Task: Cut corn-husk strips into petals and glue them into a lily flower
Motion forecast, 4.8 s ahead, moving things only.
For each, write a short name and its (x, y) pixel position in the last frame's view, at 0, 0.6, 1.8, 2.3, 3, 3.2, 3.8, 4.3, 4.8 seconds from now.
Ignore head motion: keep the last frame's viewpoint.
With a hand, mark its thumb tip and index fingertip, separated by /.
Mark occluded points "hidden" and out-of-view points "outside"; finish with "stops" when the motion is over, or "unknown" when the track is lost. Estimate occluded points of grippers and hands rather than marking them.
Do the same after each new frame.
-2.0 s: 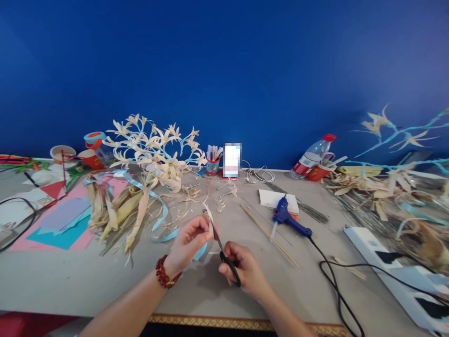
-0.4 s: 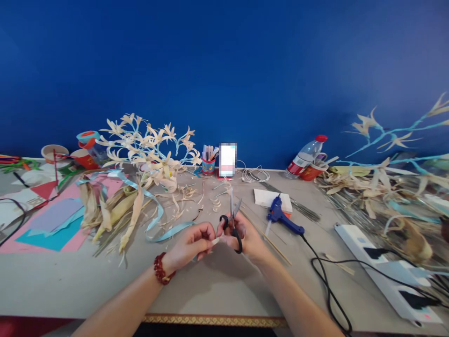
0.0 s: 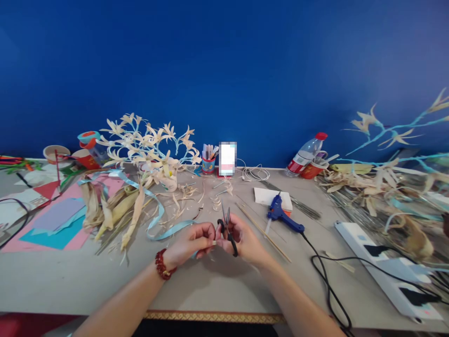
black-handled scissors: (227, 230) (228, 223) (216, 237) (216, 237) (217, 237) (218, 237) (223, 234) (223, 236) (224, 240)
small pale corn-husk strip: (215, 242) (204, 220) (196, 213) (197, 213) (197, 212) (198, 214) (201, 218) (201, 217) (210, 221)
left hand: (216, 240)/(210, 242) (208, 223)/(206, 226) (200, 215)/(198, 218) (199, 214)/(198, 217) (199, 215)/(199, 217) (200, 215)/(201, 217) (201, 216)/(205, 224) (201, 216)/(201, 222) (212, 222)/(210, 225)
right hand: (216, 247)/(223, 231) (216, 233)/(225, 228) (209, 249)/(223, 244) (210, 248)/(224, 245) (212, 247)/(224, 244) (213, 249)/(225, 243) (217, 244)/(229, 240) (222, 246)/(233, 236) (233, 251)/(234, 236)

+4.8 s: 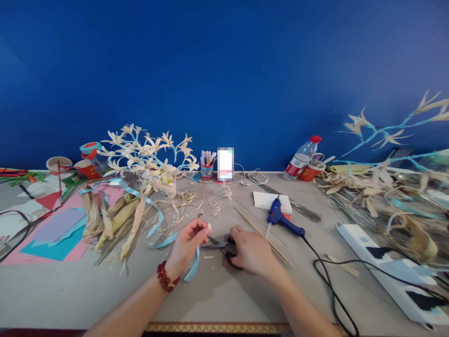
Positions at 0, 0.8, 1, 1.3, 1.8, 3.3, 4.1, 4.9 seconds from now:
black-handled scissors: (224, 246) (221, 247) (221, 251) (218, 256) stops
small pale corn-husk strip: (209, 227) (206, 230) (206, 231) (213, 242) (216, 237) (216, 243) (206, 238) (212, 244)
left hand: (211, 228)/(209, 231) (206, 226)/(205, 235) (206, 226)/(204, 235) (215, 238)/(214, 245) (212, 239)/(214, 245) (213, 238)/(214, 245) (203, 234)/(206, 240) (209, 240)/(211, 246)
right hand: (233, 258)/(234, 242) (223, 257)/(230, 247) (225, 259)/(225, 250) (219, 238)/(216, 237) (220, 238)/(220, 241) (219, 240)/(222, 246) (229, 236)/(230, 242) (231, 232)/(230, 235)

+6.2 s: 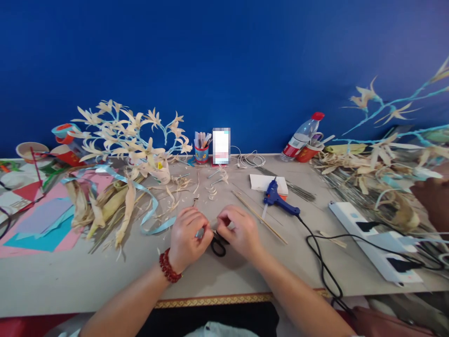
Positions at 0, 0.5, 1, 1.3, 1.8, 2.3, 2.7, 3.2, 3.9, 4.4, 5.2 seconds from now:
left hand: (208, 224)/(208, 232) (207, 224)/(210, 232) (206, 224)/(208, 231) (208, 224)/(208, 232) (207, 225)/(208, 233) (205, 224)/(204, 234) (208, 229)/(205, 237) (212, 221)/(215, 218) (210, 224)/(214, 223) (209, 224)/(213, 227) (210, 225)/(212, 230)
right hand: (223, 220)/(222, 224) (220, 220)/(220, 225) (219, 220)/(219, 225) (215, 225)/(215, 226) (217, 223)/(217, 225) (221, 228)/(210, 228) (217, 231)/(212, 226) (217, 217)/(221, 222) (220, 223)/(215, 223) (217, 224)/(215, 228) (217, 225)/(217, 231)

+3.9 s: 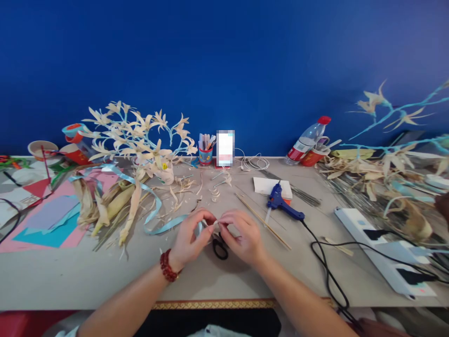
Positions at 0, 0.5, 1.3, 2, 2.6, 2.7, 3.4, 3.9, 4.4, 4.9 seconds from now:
small pale corn-husk strip: (216, 224) (215, 226) (216, 226) (213, 232) (206, 226) (207, 226) hidden hidden hidden hidden
left hand: (213, 225)/(217, 225) (212, 226)/(216, 229) (212, 226)/(215, 232) (207, 225)/(209, 231) (204, 221)/(206, 228) (202, 221)/(204, 227) (211, 229)/(212, 237) (212, 228)/(213, 235) (210, 227)/(222, 219) (209, 254)/(210, 243)
right hand: (223, 225)/(218, 225) (220, 226)/(218, 230) (220, 227)/(220, 233) (226, 225)/(224, 229) (235, 216)/(233, 218) (238, 208)/(235, 209) (225, 196)/(222, 197) (227, 198)/(221, 194) (235, 209)/(230, 205) (220, 242)/(212, 237)

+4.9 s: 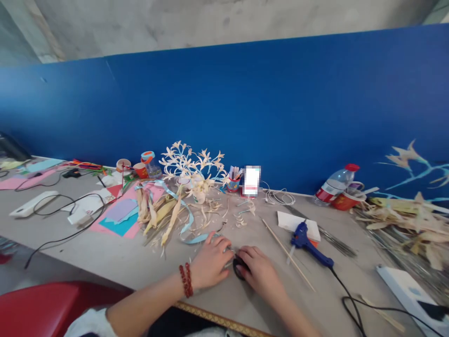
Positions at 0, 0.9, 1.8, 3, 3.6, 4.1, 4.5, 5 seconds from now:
small pale corn-husk strip: hidden (266, 251) (258, 258) (242, 258) (238, 256) (237, 254) (240, 254) (237, 248)
left hand: (232, 272)/(233, 262) (203, 228)/(209, 221) unknown
right hand: (241, 265)/(235, 258) (271, 247)/(266, 243) (259, 251)/(255, 258) (248, 256)/(249, 269) (249, 250)/(255, 271) (248, 249)/(254, 270) (249, 249)/(253, 271) (241, 251)/(240, 264)

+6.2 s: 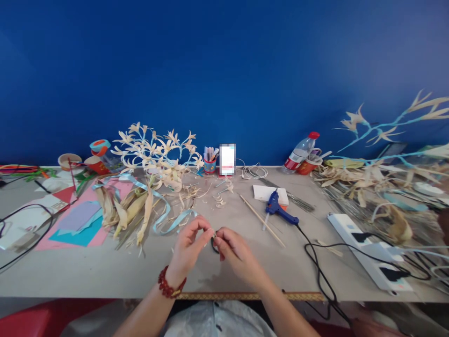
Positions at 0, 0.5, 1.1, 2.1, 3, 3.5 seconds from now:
small pale corn-husk strip: (213, 234) (212, 233) (216, 234) (222, 239) (213, 233) (215, 237)
left hand: (211, 229)/(210, 234) (204, 229)/(204, 229) (202, 231)/(207, 231) (207, 241)/(218, 239) (203, 235)/(205, 241) (202, 235)/(206, 240)
right hand: (217, 238)/(219, 249) (222, 235)/(222, 251) (227, 229)/(228, 252) (230, 228)/(237, 255) (222, 234)/(215, 227) (224, 231)/(225, 249)

